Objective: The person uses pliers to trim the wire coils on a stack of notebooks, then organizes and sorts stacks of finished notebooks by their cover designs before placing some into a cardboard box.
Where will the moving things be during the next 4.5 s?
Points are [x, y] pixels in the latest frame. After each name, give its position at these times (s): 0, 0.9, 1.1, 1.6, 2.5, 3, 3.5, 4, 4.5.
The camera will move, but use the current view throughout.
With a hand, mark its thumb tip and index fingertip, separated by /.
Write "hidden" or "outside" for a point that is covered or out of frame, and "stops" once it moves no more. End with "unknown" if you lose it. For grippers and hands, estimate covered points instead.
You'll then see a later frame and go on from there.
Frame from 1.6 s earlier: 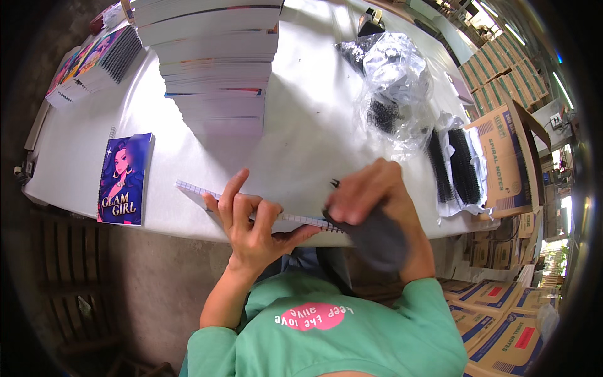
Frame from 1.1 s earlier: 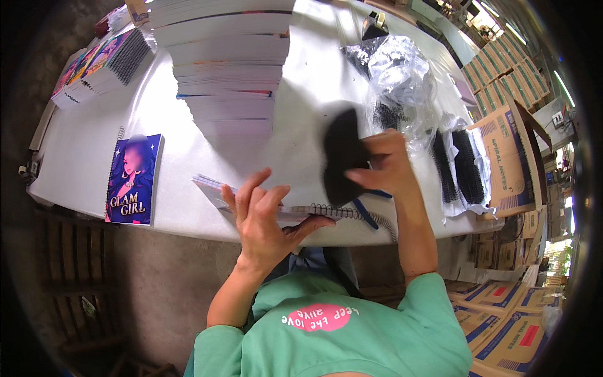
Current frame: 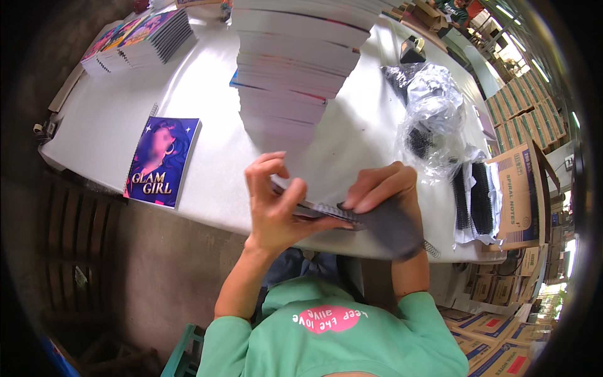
black rubber pad: [386, 226] [366, 147] [387, 166] [384, 173] stops
blue-handled pliers: [389, 216] [389, 216] [389, 216] [357, 214] [289, 248] [358, 203] stops
purple Glam Girl notebook: [316, 209] [341, 216] [336, 211] [307, 175] [282, 167] [185, 210] [172, 167] [164, 164] [160, 158]
black spiral coil: [363, 222] [350, 205] [348, 195] [318, 159] [285, 158] [233, 199] [200, 173] [189, 170] [191, 170]
left hand: [339, 222]/[300, 190] [324, 199]/[281, 179] [293, 187]/[284, 179] [273, 197]/[261, 181] [240, 206]/[228, 193] [211, 143]/[227, 103] [147, 173]/[138, 158] [137, 167]/[129, 157] outside
right hand: [359, 191]/[348, 181] [375, 165]/[365, 142] [400, 182]/[405, 160] [360, 226]/[375, 201] [297, 260]/[287, 223] [230, 204]/[248, 135] [185, 163]/[225, 119] [243, 91]/[240, 52] outside

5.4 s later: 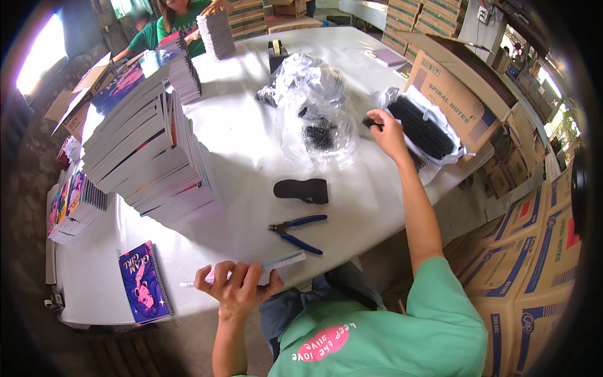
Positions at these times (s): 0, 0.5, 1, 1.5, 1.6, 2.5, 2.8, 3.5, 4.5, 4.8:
black rubber pad: [301, 190] [301, 190] [301, 190] [301, 190] [301, 190] [294, 186] [319, 259] [267, 214] [221, 229] [220, 263]
purple Glam Girl notebook: [253, 270] [232, 276] [231, 267] [232, 268] [232, 269] [233, 269] [232, 271] [225, 272] [250, 263] [254, 262]
black spiral coil: hidden [389, 90] [315, 222] [318, 224] [319, 220] [329, 240] [336, 250] [306, 246] [273, 245] [275, 246]
left hand: [267, 267]/[255, 271] [259, 264]/[248, 260] [274, 254]/[257, 254] [278, 254]/[258, 254] [280, 254]/[258, 253] [283, 259]/[254, 262] [280, 260]/[248, 267] [275, 258]/[221, 247] [252, 260]/[189, 252] [253, 261]/[195, 255]
right hand: [368, 136]/[363, 123] [387, 107]/[382, 80] [302, 233]/[287, 225] [308, 238]/[294, 229] [308, 234]/[294, 224] [309, 189]/[292, 180] [306, 228]/[291, 226] [282, 226]/[265, 221] [244, 232]/[220, 232] [236, 233]/[213, 234]

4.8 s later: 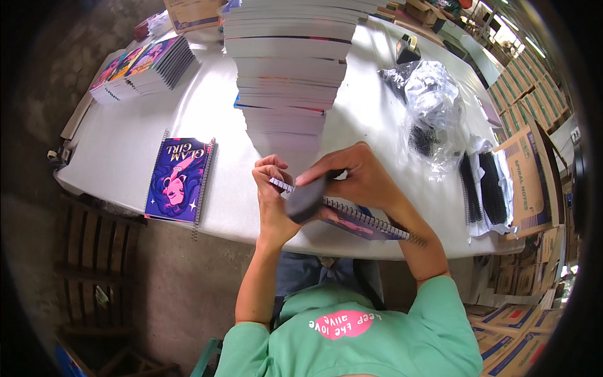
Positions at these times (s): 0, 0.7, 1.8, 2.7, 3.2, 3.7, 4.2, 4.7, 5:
black rubber pad: [309, 198] [395, 167] stops
purple Glam Girl notebook: [341, 215] [293, 172] [253, 212] [176, 179] stops
purple Glam Girl notebook: hidden hidden hidden outside outside [360, 188] [303, 214] [300, 205] [295, 209]
black spiral coil: [353, 211] [295, 158] [259, 173] [153, 172] stops
black spiral coil: hidden hidden hidden hidden hidden hidden hidden [481, 149] [438, 194]
left hand: [336, 214]/[279, 176] [274, 202]/[255, 186] [176, 226]/[176, 213] [138, 211]/[133, 207] [304, 10]/outside [390, 203]/[392, 160] [332, 212]/[323, 209] [347, 215]/[341, 195] [345, 216]/[335, 200]
right hand: [334, 178]/[313, 166] [365, 219]/[371, 194] [333, 209]/[349, 172] [188, 149]/[186, 125] outside [403, 184]/[402, 160] [469, 169]/[470, 161] [486, 159]/[485, 144] [435, 194]/[435, 172]

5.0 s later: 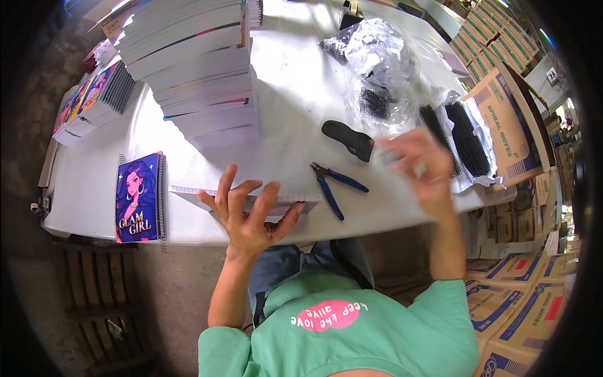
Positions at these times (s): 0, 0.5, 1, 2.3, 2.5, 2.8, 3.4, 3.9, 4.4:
black rubber pad: [348, 140] [348, 140] [348, 140] [358, 212] [363, 203] [296, 147] [371, 215] [338, 170] [322, 203]
purple Glam Girl notebook: [247, 203] [255, 197] [254, 199] [248, 196] [248, 197] [250, 196] [254, 189] [250, 195] [248, 199]
black spiral coil: [396, 158] [350, 189] [342, 186] [317, 202] [319, 206] [358, 206] [343, 180] [337, 197] [343, 218]
left hand: [295, 201]/[279, 187] [298, 198]/[283, 185] [298, 196]/[281, 177] [303, 206]/[269, 182] [302, 207]/[262, 175] [302, 200]/[276, 181] [288, 192]/[276, 177] [286, 202]/[258, 194] [288, 205]/[248, 179]
right hand: [393, 159]/[387, 134] [339, 198]/[326, 183] [328, 190]/[318, 173] [337, 181]/[316, 184] [328, 182]/[311, 183] [327, 158]/[317, 140] [363, 236]/[379, 198] [328, 183]/[305, 176] [310, 174]/[292, 168]

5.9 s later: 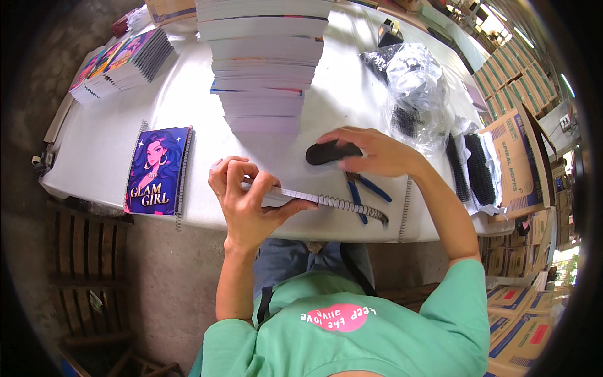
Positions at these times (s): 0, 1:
black rubber pad: [333, 152] [358, 164]
purple Glam Girl notebook: [281, 196] [298, 189]
black spiral coil: [349, 206] [358, 196]
right hand: [344, 170]/[327, 150] [329, 167]/[311, 156]

